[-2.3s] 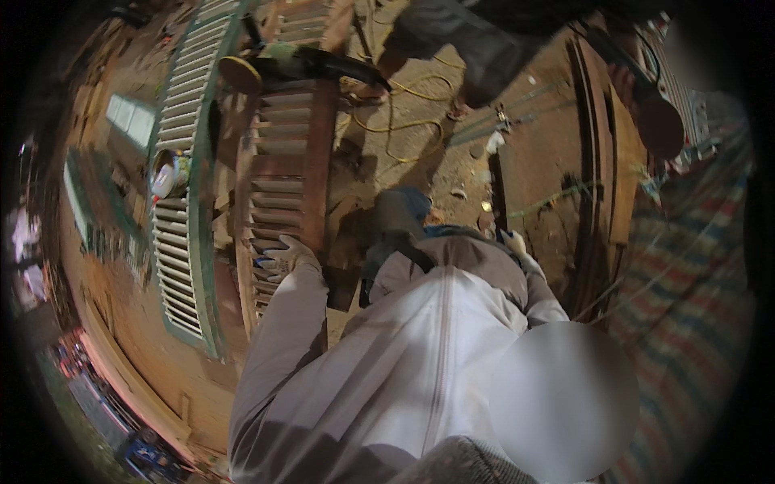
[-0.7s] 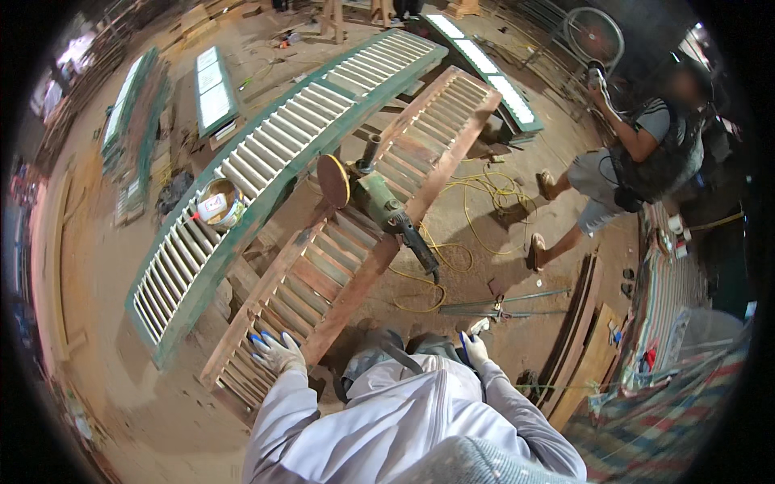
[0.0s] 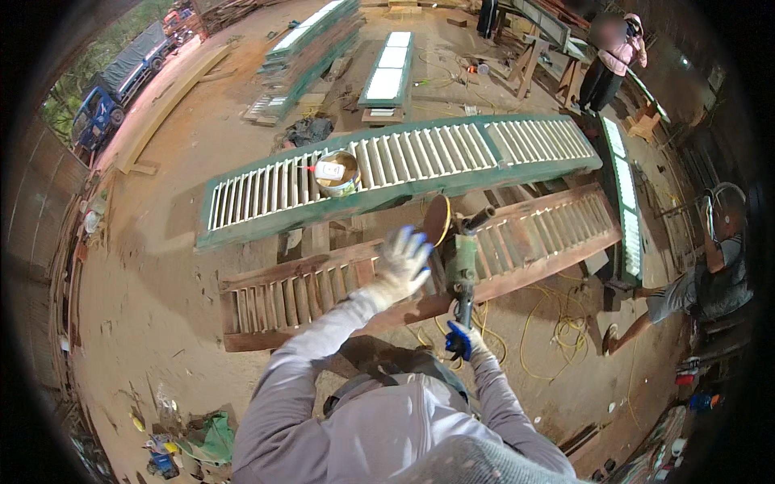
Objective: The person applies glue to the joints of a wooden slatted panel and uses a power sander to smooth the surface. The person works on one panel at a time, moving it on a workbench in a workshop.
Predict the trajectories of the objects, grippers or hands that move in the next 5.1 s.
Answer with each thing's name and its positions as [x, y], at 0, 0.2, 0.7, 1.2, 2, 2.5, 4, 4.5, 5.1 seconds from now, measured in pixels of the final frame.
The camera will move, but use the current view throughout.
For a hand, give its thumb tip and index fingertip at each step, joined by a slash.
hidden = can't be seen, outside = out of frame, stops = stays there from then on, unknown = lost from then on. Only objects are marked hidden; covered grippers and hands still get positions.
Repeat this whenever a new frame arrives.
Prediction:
green power disc sander: [461, 261] [461, 275] [452, 236] [403, 304] [311, 361] [329, 347] [329, 275] [362, 264] [347, 266]
left hand: [426, 273]/[427, 247] [472, 233]/[485, 223] [440, 220]/[442, 222] [360, 298]/[354, 293] [303, 371]/[301, 366] [322, 356]/[315, 355] [314, 293]/[311, 293] [339, 279]/[340, 281] [324, 282]/[326, 282]
right hand: [451, 323]/[451, 326] [445, 326]/[444, 329] [439, 325]/[441, 328] [422, 358]/[421, 344] [346, 391]/[369, 366] [362, 377]/[392, 352] [351, 281]/[369, 275] [385, 279]/[400, 285] [370, 278]/[385, 281]

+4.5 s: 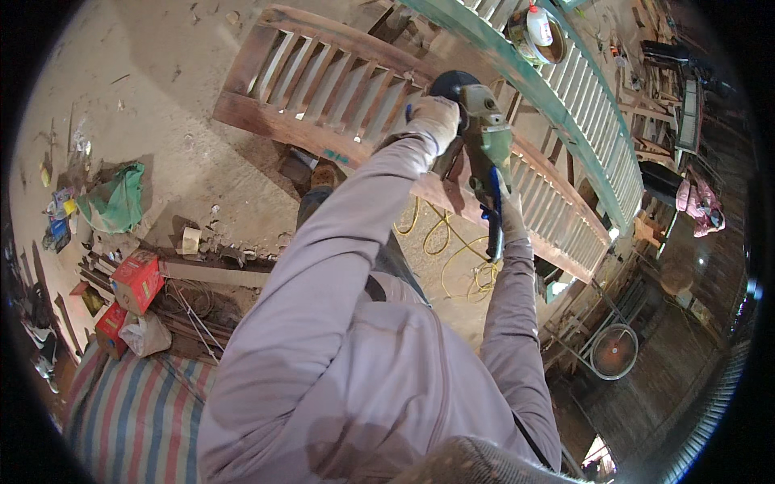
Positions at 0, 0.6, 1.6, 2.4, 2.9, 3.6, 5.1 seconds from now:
green power disc sander: [486, 136] [474, 124] [472, 132] [482, 137] [371, 51] [290, 131] [552, 268]
left hand: [444, 121]/[439, 120] [429, 112]/[426, 110] [428, 123]/[420, 120] [439, 120]/[434, 117] [321, 59]/[315, 62] [254, 147]/[242, 147] [547, 249]/[543, 241]
right hand: [494, 171]/[488, 179] [486, 159]/[483, 165] [484, 173]/[485, 174] [490, 167]/[487, 172] [399, 79]/[410, 82] [312, 167]/[356, 144] [544, 289]/[532, 290]

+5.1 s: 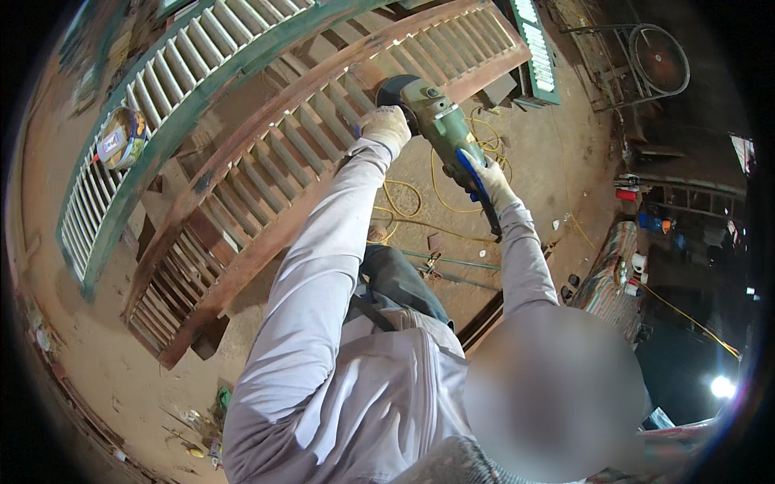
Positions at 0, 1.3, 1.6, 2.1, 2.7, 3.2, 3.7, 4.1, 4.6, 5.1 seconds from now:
green power disc sander: [441, 125] [482, 109] [406, 148] [467, 119] [426, 145] [414, 169] [444, 150] [444, 167] [415, 249] [382, 266]
left hand: [402, 126]/[394, 125] [452, 125]/[443, 128] [380, 171]/[368, 176] [438, 136]/[425, 139] [401, 163]/[385, 162] [387, 188]/[369, 188] [422, 169]/[406, 170] [430, 199]/[413, 211] [420, 291]/[402, 305] [382, 311]/[368, 323]
right hand: [461, 155]/[467, 163] [510, 132]/[510, 127] [454, 164]/[461, 143] [500, 141]/[503, 131] [470, 172]/[477, 154] [475, 205]/[468, 190] [498, 188]/[484, 174] [501, 187]/[484, 169] [477, 215]/[446, 195] [446, 234]/[417, 217]

